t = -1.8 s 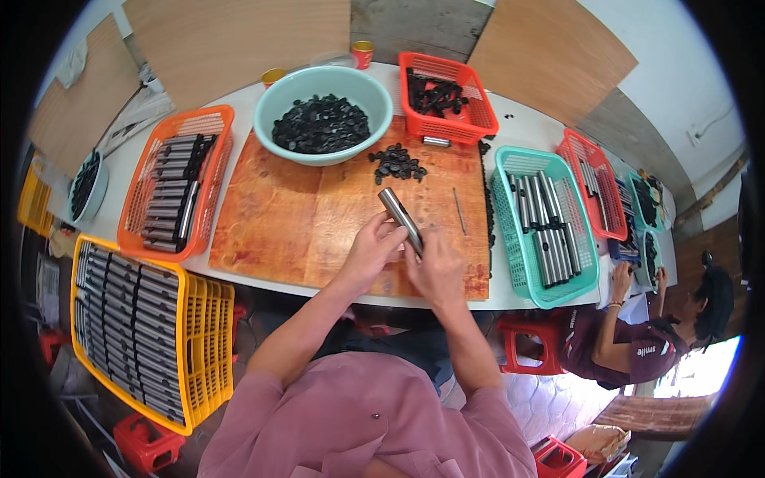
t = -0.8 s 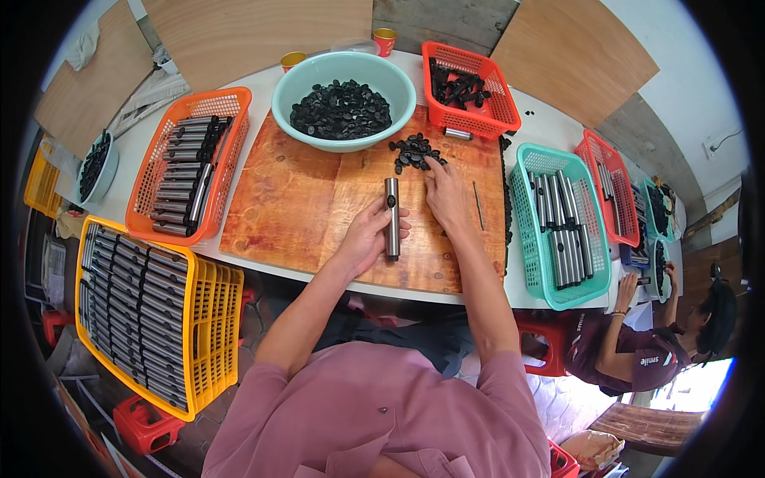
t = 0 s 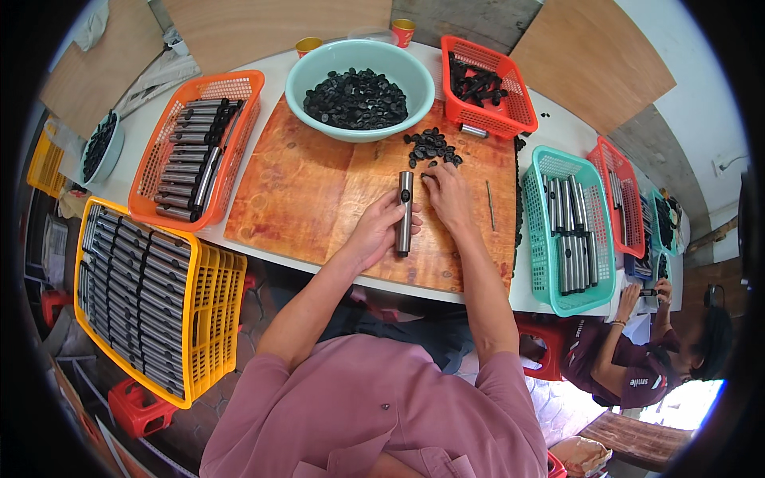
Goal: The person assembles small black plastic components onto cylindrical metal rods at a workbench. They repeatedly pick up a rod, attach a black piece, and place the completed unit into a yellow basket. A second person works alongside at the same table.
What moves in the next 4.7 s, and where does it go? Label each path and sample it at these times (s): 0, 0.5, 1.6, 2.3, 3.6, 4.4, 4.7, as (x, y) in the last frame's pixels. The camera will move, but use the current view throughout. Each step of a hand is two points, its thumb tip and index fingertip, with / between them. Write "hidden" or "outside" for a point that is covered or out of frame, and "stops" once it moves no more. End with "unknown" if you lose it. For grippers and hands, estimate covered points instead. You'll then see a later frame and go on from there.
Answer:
thin metal pick tool: (490, 206) (490, 206) (488, 202) (444, 202) (439, 207) (442, 211) (437, 214)
left hand: (404, 204)/(409, 192) (409, 208)/(412, 196) (409, 210)/(413, 200) stops
right hand: (429, 179)/(430, 173) (437, 184)/(435, 176) (495, 205)/(499, 208) (442, 201)/(435, 197) (436, 205)/(429, 204) stops

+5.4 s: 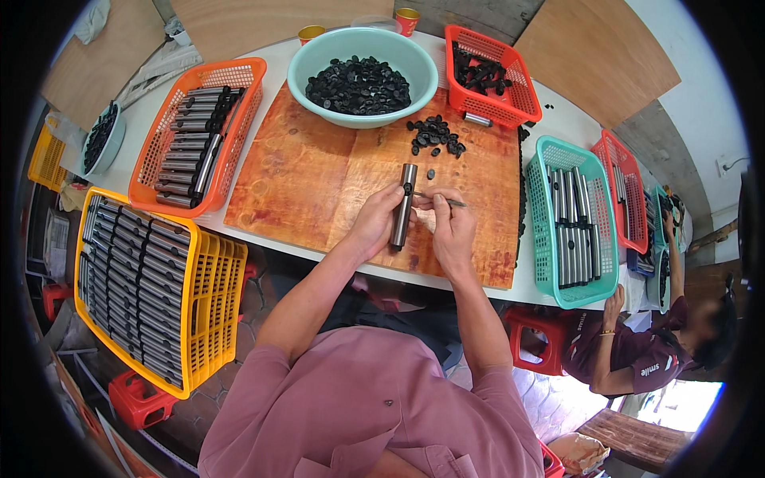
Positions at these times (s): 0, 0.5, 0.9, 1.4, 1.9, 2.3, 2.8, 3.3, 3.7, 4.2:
thin metal pick tool: (440, 198) (443, 200) (489, 184) (493, 188) stops
small black oval plastic cap: (430, 174) (430, 174) (430, 174) (430, 174) (430, 174) (411, 188) hidden hidden hidden (417, 204)
left hand: (400, 189)/(414, 188) (402, 188)/(414, 188) (397, 184)/(412, 195) (398, 190)/(411, 190) (401, 192)/(412, 180) (404, 194)/(414, 178) (402, 185)/(412, 179) (396, 183)/(417, 192) (405, 187)/(420, 194) (414, 205)/(423, 199)
right hand: (438, 194)/(428, 194) (442, 197)/(432, 195) (486, 183)/(491, 181) (479, 181)/(484, 175) (434, 180)/(438, 170) (418, 198)/(419, 184) (411, 199)/(414, 185) (428, 199)/(430, 193) (432, 195)/(430, 192) (440, 191)/(434, 188)

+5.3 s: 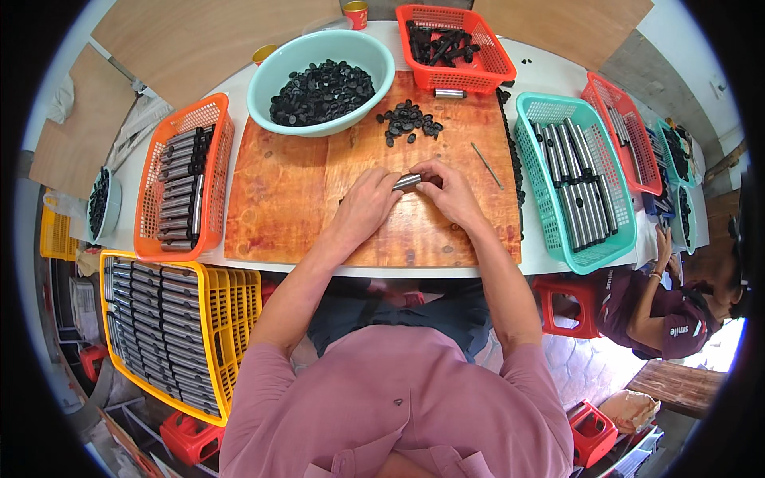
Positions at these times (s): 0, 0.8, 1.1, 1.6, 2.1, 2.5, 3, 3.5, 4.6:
metal cylinder with black end: (384, 189) (388, 192) (387, 194) (380, 184) (154, 177) (183, 183) (184, 184) (183, 185) hidden
left hand: (398, 195)/(400, 177) (407, 199)/(399, 188) (409, 201)/(400, 192) (395, 187)/(381, 159) (140, 173)/(147, 171) (169, 175)/(171, 182) (181, 173)/(183, 193) (180, 177)/(184, 194) (498, 416)/(567, 408)
right hand: (420, 187)/(415, 174) (408, 150)/(416, 152) (412, 153)/(419, 158) (436, 128)/(433, 146) (420, 137)/(421, 155) stops

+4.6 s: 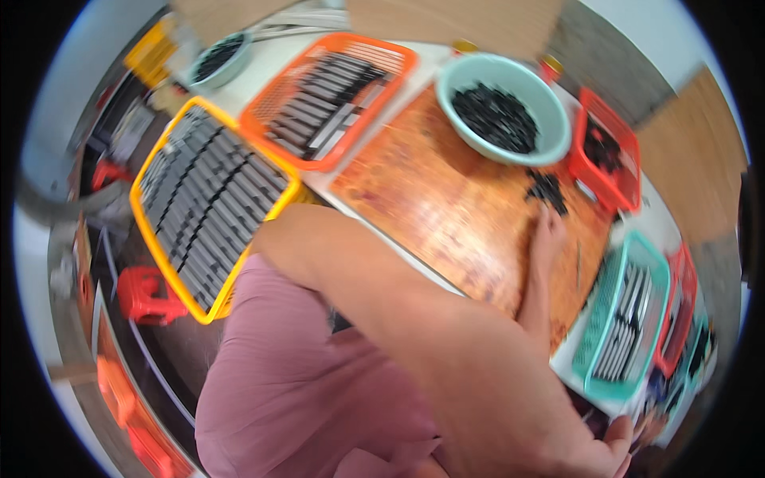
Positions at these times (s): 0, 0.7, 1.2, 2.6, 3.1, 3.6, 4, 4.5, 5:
metal cylinder with black end: hidden hidden hidden hidden hidden (623, 346) (539, 262) (506, 231) (498, 230)
left hand: (544, 450)/(593, 457) outside outside (503, 277)/(503, 275) (458, 247)/(465, 230) (463, 248)/(468, 238) (535, 265)/(542, 255) (508, 218)/(516, 218) (500, 221)/(510, 217)
right hand: (544, 207)/(539, 224) (546, 212)/(541, 231) (544, 206)/(537, 222) (542, 247)/(541, 244) (604, 351)/(606, 348) (618, 353)/(623, 357) (534, 282)/(555, 277) (496, 269)/(510, 258) (537, 230)/(541, 227)

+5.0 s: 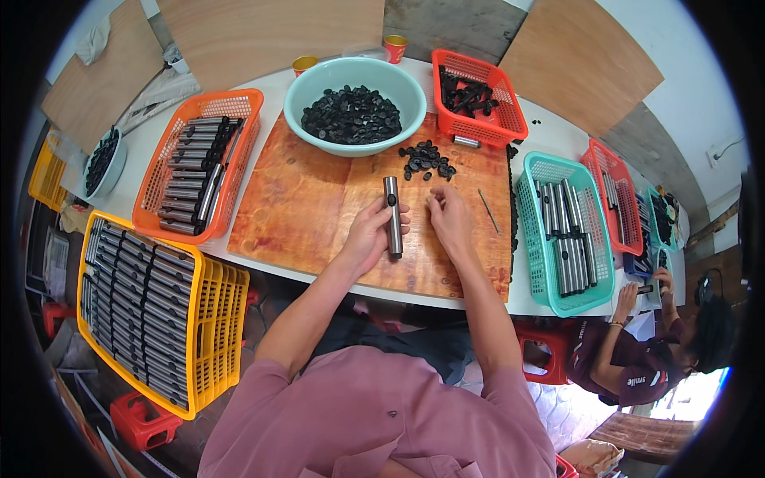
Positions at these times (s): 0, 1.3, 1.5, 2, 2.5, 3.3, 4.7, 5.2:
small black oval plastic cap: (427, 176) (425, 195) (411, 200) (409, 204) (400, 205) hidden hidden hidden
left hand: (391, 208)/(399, 201) (392, 205)/(402, 198) (390, 208)/(402, 196) (392, 208)/(403, 196) (395, 209)/(405, 197) (387, 201)/(406, 206) (399, 220)/(412, 203) (406, 226)/(412, 209)
right hand: (431, 199)/(435, 194) (424, 202)/(428, 191) (415, 210)/(416, 196) (413, 213)/(414, 197) (407, 213)/(406, 199) (418, 213)/(419, 199) (425, 211)/(423, 201) (427, 216)/(426, 211)

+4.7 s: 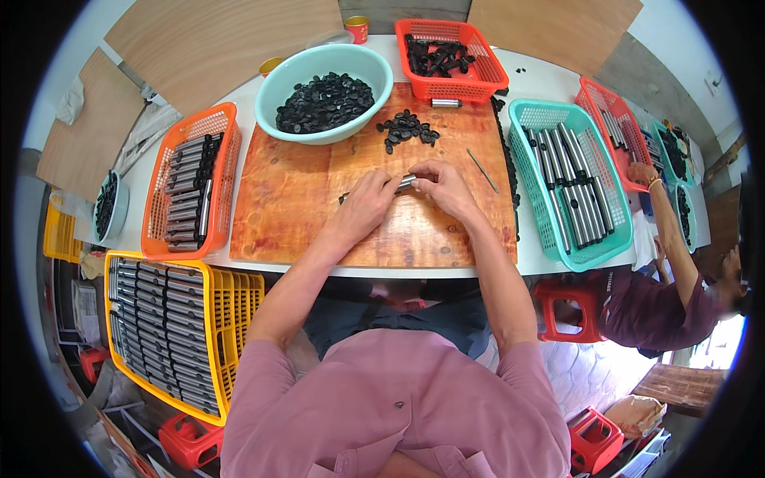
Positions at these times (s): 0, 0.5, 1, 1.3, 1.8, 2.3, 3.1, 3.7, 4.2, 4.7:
metal cylinder with black end: (379, 189) (382, 193) (381, 199) (385, 204) (387, 196) (385, 197) (169, 199) (187, 204) (179, 212) (185, 203)
left hand: (388, 196)/(398, 177) (396, 201)/(398, 182) (399, 203)/(397, 191) (404, 206)/(396, 195) (405, 200)/(398, 190) (407, 209)/(400, 198) (165, 188)/(166, 188) (177, 197)/(178, 202) (169, 207)/(167, 206) (185, 201)/(169, 197)
right hand: (415, 182)/(411, 172) (417, 187)/(416, 181) (403, 157)/(408, 158) (406, 160)/(413, 160) (407, 156)/(417, 157) (412, 158)/(419, 160) (422, 142)/(422, 154) (419, 146)/(421, 157) stops

